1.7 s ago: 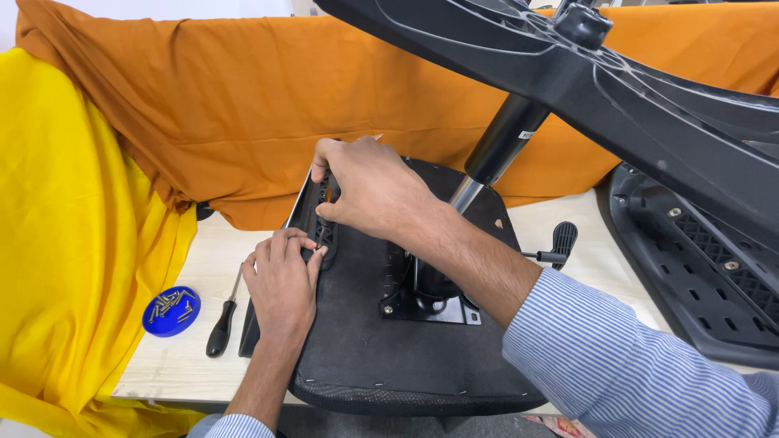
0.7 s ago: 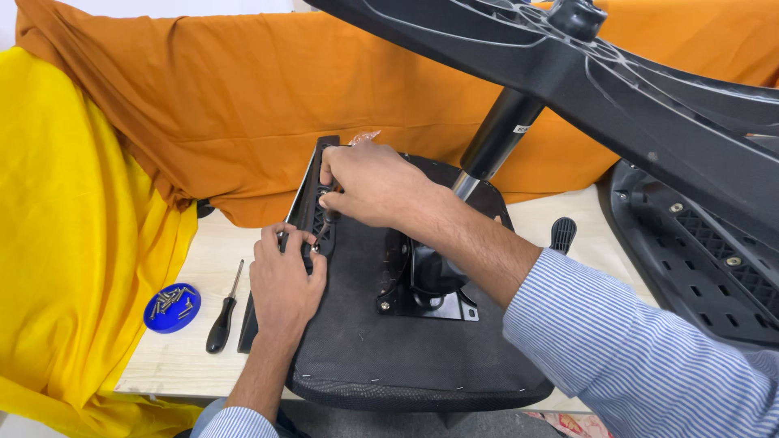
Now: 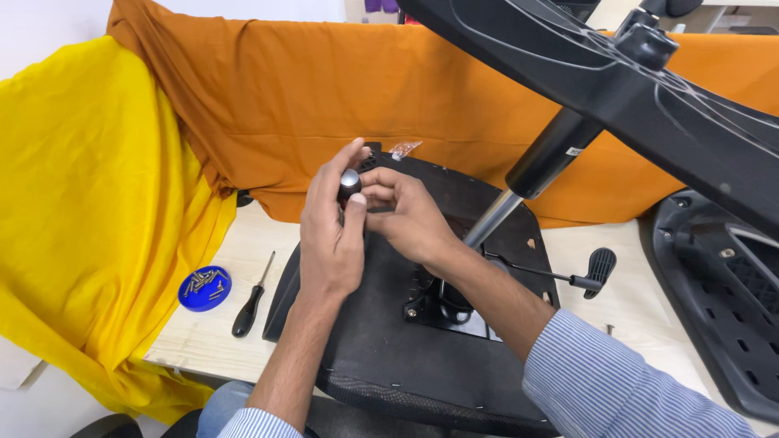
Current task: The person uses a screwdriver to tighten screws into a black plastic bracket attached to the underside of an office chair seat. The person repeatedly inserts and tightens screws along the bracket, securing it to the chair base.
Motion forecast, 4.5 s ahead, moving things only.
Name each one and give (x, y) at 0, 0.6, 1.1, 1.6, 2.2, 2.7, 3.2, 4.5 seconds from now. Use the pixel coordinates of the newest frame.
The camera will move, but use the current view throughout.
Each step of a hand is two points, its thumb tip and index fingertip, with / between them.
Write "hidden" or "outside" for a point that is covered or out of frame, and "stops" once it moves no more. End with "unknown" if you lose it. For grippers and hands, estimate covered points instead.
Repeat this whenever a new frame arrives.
red and black screwdriver: (348, 195) (375, 206) (392, 206) (379, 213) (369, 214) (385, 222) (373, 212) (389, 204)
left hand: (355, 195)/(351, 153) (386, 213)/(374, 188) (365, 259)/(356, 232) (368, 255)/(332, 234) (375, 249)/(341, 231) (355, 250)/(333, 230) (364, 264)/(342, 227) (360, 252)/(351, 241)
right hand: (356, 217)/(347, 192) (373, 184)/(381, 187) (389, 209)/(392, 196) (386, 199)/(399, 204) (357, 223)/(365, 216) (384, 216)/(413, 226) (386, 218)/(375, 217) (408, 206)/(397, 205)

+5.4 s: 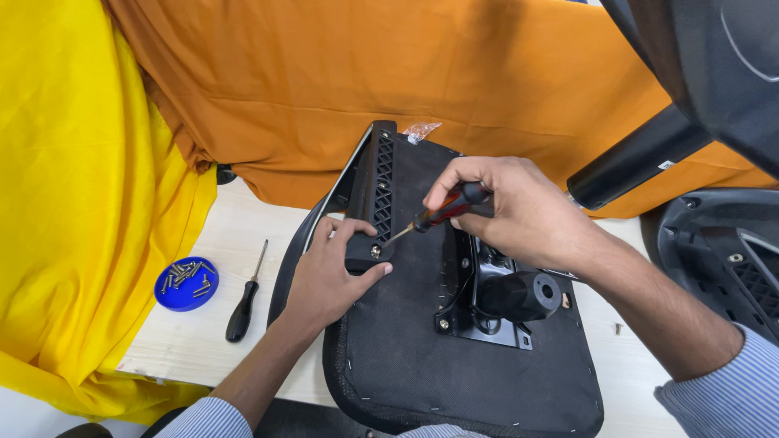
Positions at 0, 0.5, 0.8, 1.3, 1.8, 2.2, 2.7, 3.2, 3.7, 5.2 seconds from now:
red and black screwdriver: (432, 218) (429, 214) (426, 210) (426, 211) (428, 216) (456, 235) (523, 305) (491, 299) (450, 286) (493, 286)
left hand: (389, 271)/(369, 231) (374, 263)/(376, 252) (371, 278)/(376, 249) (377, 275)/(379, 248) (377, 276)/(378, 248) (410, 275)/(409, 239) (445, 335)/(442, 307) (441, 328)/(437, 317) (427, 298)/(419, 288) (459, 324)/(446, 316)
right hand: (443, 222)/(427, 207) (439, 211)/(413, 203) (439, 211)/(426, 190) (430, 213)/(432, 175) (445, 213)/(445, 210) (466, 233)/(467, 216) (537, 304)/(539, 298) (480, 307)/(486, 273) (467, 293)/(443, 301) (513, 303)/(490, 283)

